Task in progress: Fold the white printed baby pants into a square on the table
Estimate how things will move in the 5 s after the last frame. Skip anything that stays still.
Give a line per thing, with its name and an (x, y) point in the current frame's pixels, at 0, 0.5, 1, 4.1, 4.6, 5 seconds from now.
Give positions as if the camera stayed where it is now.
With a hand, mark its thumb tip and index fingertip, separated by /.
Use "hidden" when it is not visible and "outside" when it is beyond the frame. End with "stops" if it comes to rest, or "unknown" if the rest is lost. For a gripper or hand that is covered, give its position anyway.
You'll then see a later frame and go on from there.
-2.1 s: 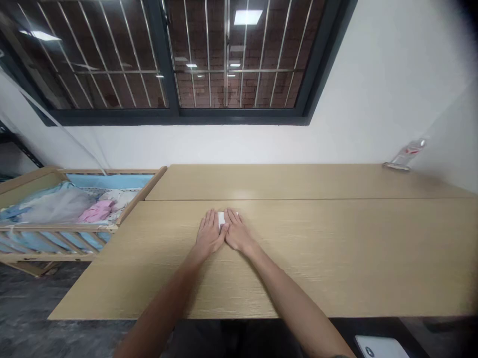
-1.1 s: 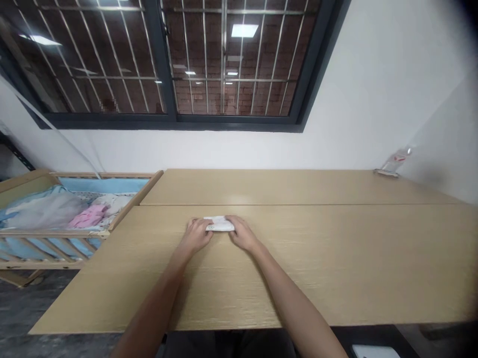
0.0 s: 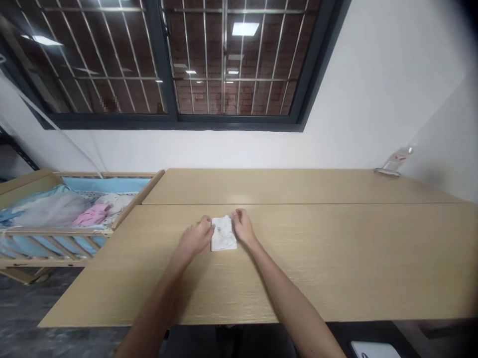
white printed baby pants: (223, 234) (219, 232) (219, 232) outside (132, 357) (220, 248)
left hand: (212, 228)/(210, 224) (238, 264)/(229, 247) (237, 263)/(228, 243) unknown
right hand: (234, 211)/(233, 210) (216, 250)/(204, 239) (220, 233)/(212, 222) outside (209, 286)/(207, 271) (246, 208)/(246, 205)

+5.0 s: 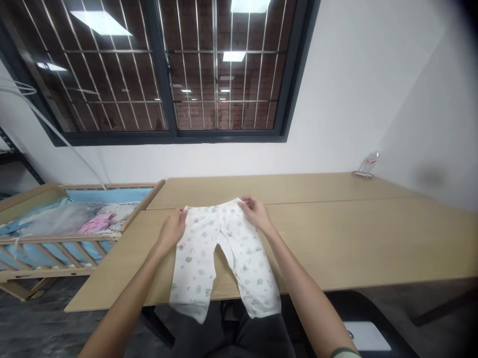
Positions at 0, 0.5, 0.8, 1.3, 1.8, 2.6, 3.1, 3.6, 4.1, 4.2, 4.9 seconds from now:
white printed baby pants: (219, 237) (221, 240) (220, 240) (221, 224) (219, 225) (217, 223) (215, 221) (201, 243) (198, 248) (198, 247) (194, 237)
left hand: (185, 211)/(185, 213) (200, 224)/(197, 223) (210, 235)/(207, 226) (211, 223)/(206, 216) (259, 257)/(253, 257) (274, 281)/(275, 280) (251, 265)/(253, 278) (197, 271)/(193, 291) (177, 284)/(177, 298) (177, 284)/(176, 298) (197, 304)/(194, 285)
right hand: (239, 203)/(239, 202) (238, 219)/(236, 217) (237, 227)/(232, 225) (235, 218)/(231, 213) (234, 209)/(236, 206) (235, 209)/(236, 210) unknown

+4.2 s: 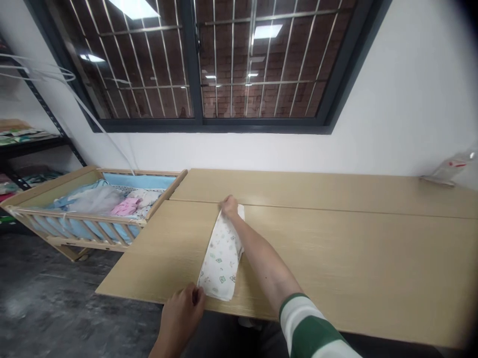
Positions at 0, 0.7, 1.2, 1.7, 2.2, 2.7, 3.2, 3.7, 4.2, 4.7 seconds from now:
white printed baby pants: (223, 254) (224, 249) (224, 249) (224, 249) (224, 249) (235, 261) (245, 245) (239, 235) stops
left hand: (198, 288)/(197, 303) (218, 315)/(216, 293) (215, 312)/(219, 287) (214, 311)/(219, 287) (203, 298)/(206, 282) (209, 316)/(225, 311) (225, 243)/(230, 241) (233, 213)/(231, 214) (244, 257)/(235, 243) (240, 270)/(236, 259)
right hand: (224, 202)/(224, 200) (194, 296)/(179, 275) (211, 249)/(204, 234) (223, 213)/(219, 204) (219, 258)/(214, 251) (246, 319)/(231, 308) (255, 243)/(245, 241) (246, 214)/(243, 214) (232, 217)/(228, 207) (220, 257)/(210, 244)

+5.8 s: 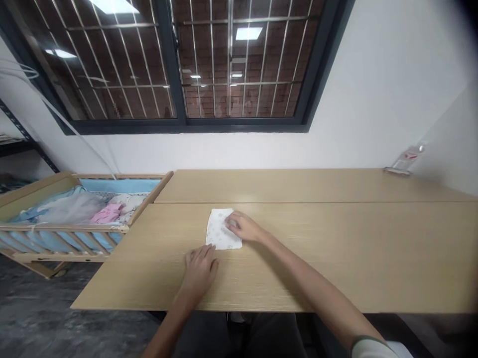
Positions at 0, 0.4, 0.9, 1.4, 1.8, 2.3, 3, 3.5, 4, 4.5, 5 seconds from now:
white printed baby pants: (223, 230) (223, 229) (229, 237) (229, 231) (227, 229) (227, 229) (230, 230) (231, 226) (233, 240) (230, 237) (230, 237)
left hand: (215, 258)/(216, 248) (208, 247)/(213, 250) (215, 240)/(216, 242) (217, 224)/(215, 226) (228, 228)/(222, 214) (232, 239)/(223, 221) (224, 242)/(224, 227) (218, 227)/(214, 221) (222, 243)/(219, 239) (244, 266)/(237, 251) (245, 267)/(234, 248)
right hand: (227, 225)/(224, 221) (232, 245)/(231, 242) (240, 230)/(238, 236) (238, 218)/(239, 221) (231, 226)/(229, 214) (230, 232)/(231, 219) (238, 241)/(233, 221) (240, 216)/(243, 206) (230, 223)/(233, 216) (219, 251)/(207, 238) (228, 240)/(220, 230)

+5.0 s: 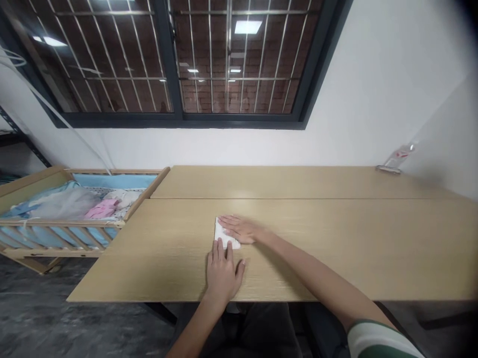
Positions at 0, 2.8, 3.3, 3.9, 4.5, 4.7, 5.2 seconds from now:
white printed baby pants: (226, 235) (158, 354) (113, 355) (165, 318) (230, 240) (230, 238) (230, 227)
right hand: (225, 235)/(216, 224) outside/(147, 335) (160, 354)/(154, 354) (220, 268)/(222, 256) (249, 213)/(246, 209) (249, 215)/(245, 211) (244, 219)/(241, 211)

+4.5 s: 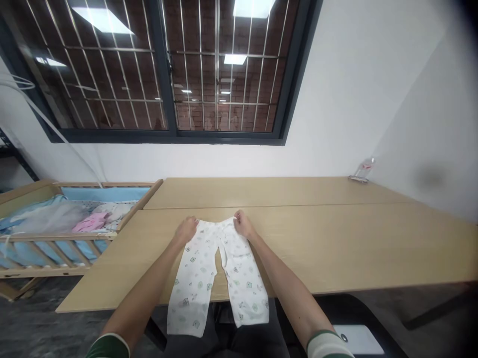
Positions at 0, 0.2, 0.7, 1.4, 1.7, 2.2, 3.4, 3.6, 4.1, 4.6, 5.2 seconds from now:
white printed baby pants: (219, 244) (219, 241) (219, 232) (219, 224) (219, 224) (218, 223) (196, 249) (196, 249) (196, 238) stops
left hand: (201, 222)/(197, 220) (200, 222)/(197, 215) (207, 230)/(202, 220) (210, 217)/(208, 209) (250, 255)/(245, 255) (264, 279)/(262, 278) (175, 279)/(173, 293) (174, 283)/(172, 294) (188, 291)/(186, 274) (193, 307)/(191, 287) (193, 304)/(193, 281)
right hand: (236, 218)/(234, 215) (236, 221)/(233, 217) (232, 225)/(230, 218) (239, 209)/(238, 205) (241, 206)/(242, 207) (235, 209)/(236, 209) (202, 208)/(201, 205) (200, 208)/(200, 206) (173, 256)/(166, 242) (180, 286)/(167, 271) (196, 227)/(191, 219)

